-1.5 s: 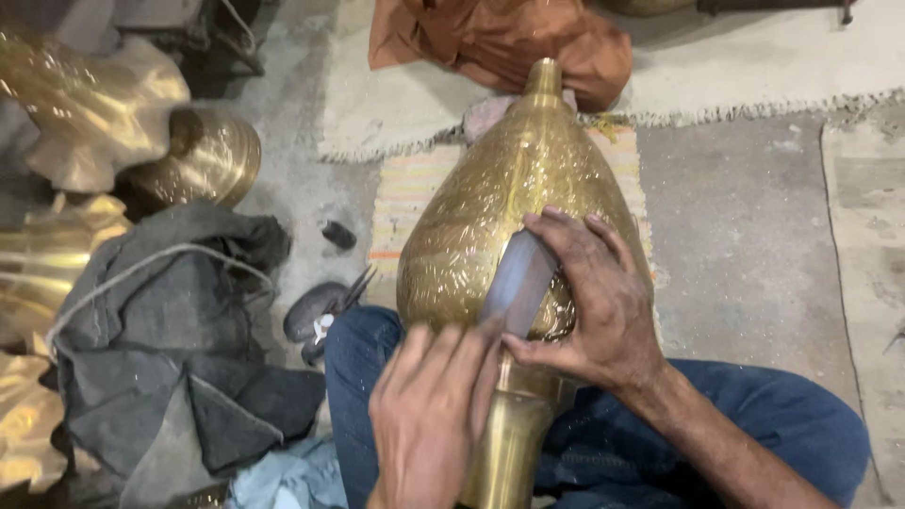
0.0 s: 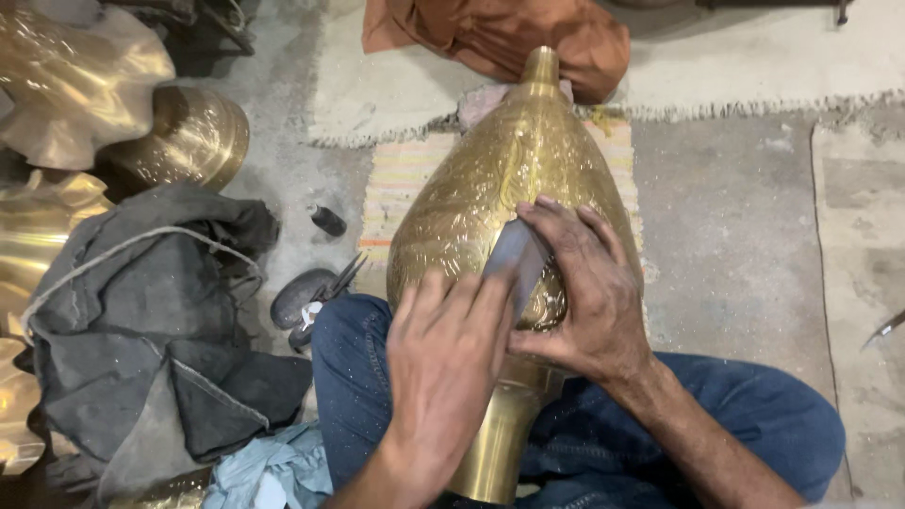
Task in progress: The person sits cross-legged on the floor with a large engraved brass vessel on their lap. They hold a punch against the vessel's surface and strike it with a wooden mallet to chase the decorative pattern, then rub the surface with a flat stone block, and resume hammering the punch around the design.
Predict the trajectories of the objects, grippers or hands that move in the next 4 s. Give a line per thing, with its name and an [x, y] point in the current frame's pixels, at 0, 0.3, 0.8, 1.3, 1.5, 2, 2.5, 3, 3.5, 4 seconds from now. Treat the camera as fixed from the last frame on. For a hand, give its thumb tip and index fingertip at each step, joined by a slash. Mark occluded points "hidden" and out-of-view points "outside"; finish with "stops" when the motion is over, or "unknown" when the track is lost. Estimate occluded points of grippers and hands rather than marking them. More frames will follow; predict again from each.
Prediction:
left hand: [503, 311]/[502, 276] [498, 320]/[496, 283] [488, 332]/[486, 296] [490, 317]/[485, 286] [498, 310]/[492, 280] [491, 323]/[489, 288] [497, 312]/[493, 287] [499, 313]/[493, 275] [500, 307]/[496, 280] [503, 309]/[494, 266]
right hand: [485, 345]/[530, 211] [487, 337]/[528, 211] [486, 333]/[528, 207] [484, 331]/[526, 212] [488, 331]/[529, 209] [503, 322]/[533, 208] [499, 329]/[536, 209] [498, 329]/[537, 208] [498, 331]/[532, 210] [491, 327]/[533, 209]

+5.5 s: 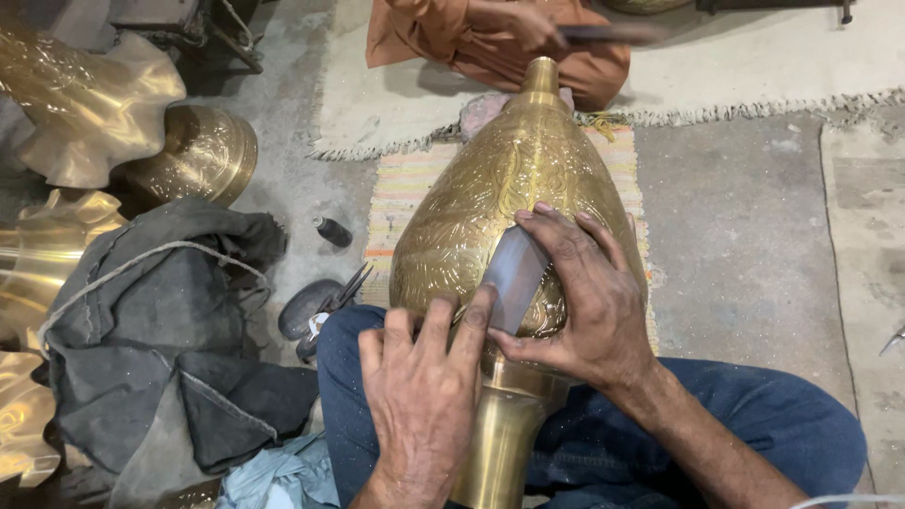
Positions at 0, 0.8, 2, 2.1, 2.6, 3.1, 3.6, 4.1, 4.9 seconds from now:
left hand: [474, 349]/[478, 294] [483, 342]/[486, 291] [480, 333]/[482, 279] [476, 327]/[481, 273] [477, 327]/[477, 279] [473, 321]/[477, 272] [472, 325]/[477, 274] [464, 341]/[476, 288] [473, 346]/[481, 294]

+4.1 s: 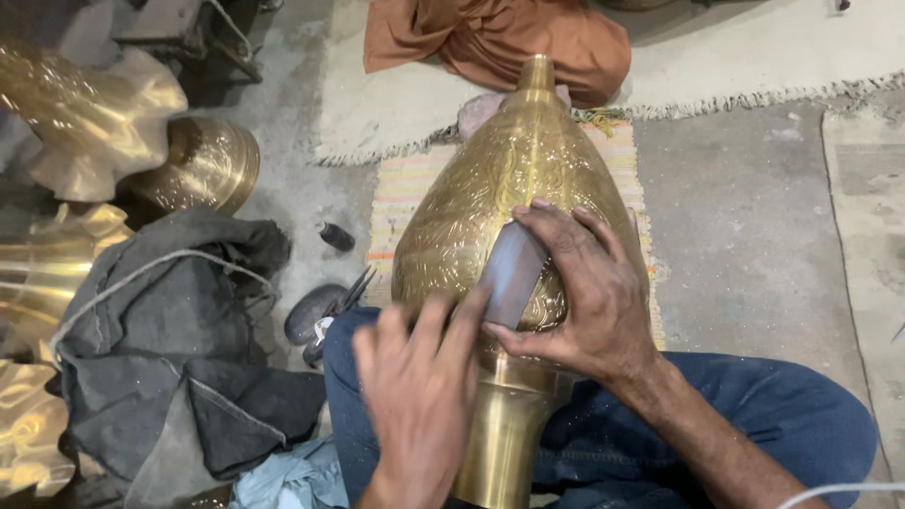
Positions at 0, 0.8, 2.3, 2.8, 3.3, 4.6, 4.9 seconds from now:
left hand: [468, 340]/[477, 286] [477, 344]/[483, 293] [484, 335]/[487, 278] [464, 293]/[468, 271] [463, 300]/[470, 281] [472, 343]/[475, 284] [470, 350]/[477, 287]

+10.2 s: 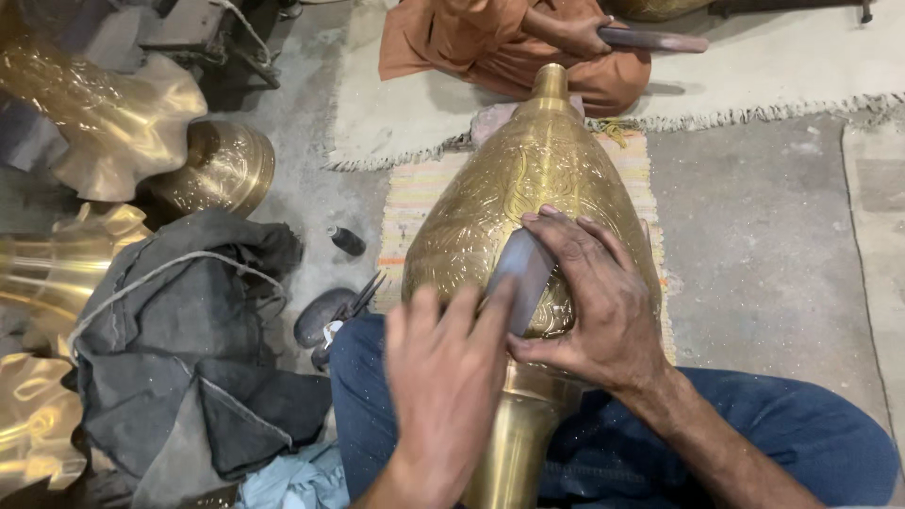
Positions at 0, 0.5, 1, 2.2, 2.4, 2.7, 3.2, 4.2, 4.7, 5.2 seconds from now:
flat grey stone block: [520, 281] [527, 280] [519, 282] [532, 272] [524, 276] [522, 278] [513, 281] [519, 279] [535, 271] [542, 270]
left hand: [500, 332]/[503, 276] [494, 328]/[508, 268] [496, 340]/[507, 282] [503, 301]/[514, 246] [495, 297]/[503, 260] [497, 317]/[496, 289] [505, 326]/[501, 298] [507, 321]/[500, 295] [521, 294]/[512, 278] [557, 299]/[493, 250]
right hand: [498, 345]/[532, 220] [499, 347]/[534, 219] [500, 349]/[533, 218] [503, 348]/[539, 214] [498, 335]/[539, 210] [500, 340]/[534, 219] [496, 355]/[530, 219] [498, 351]/[535, 217] [499, 357]/[538, 222] [520, 327]/[579, 196]

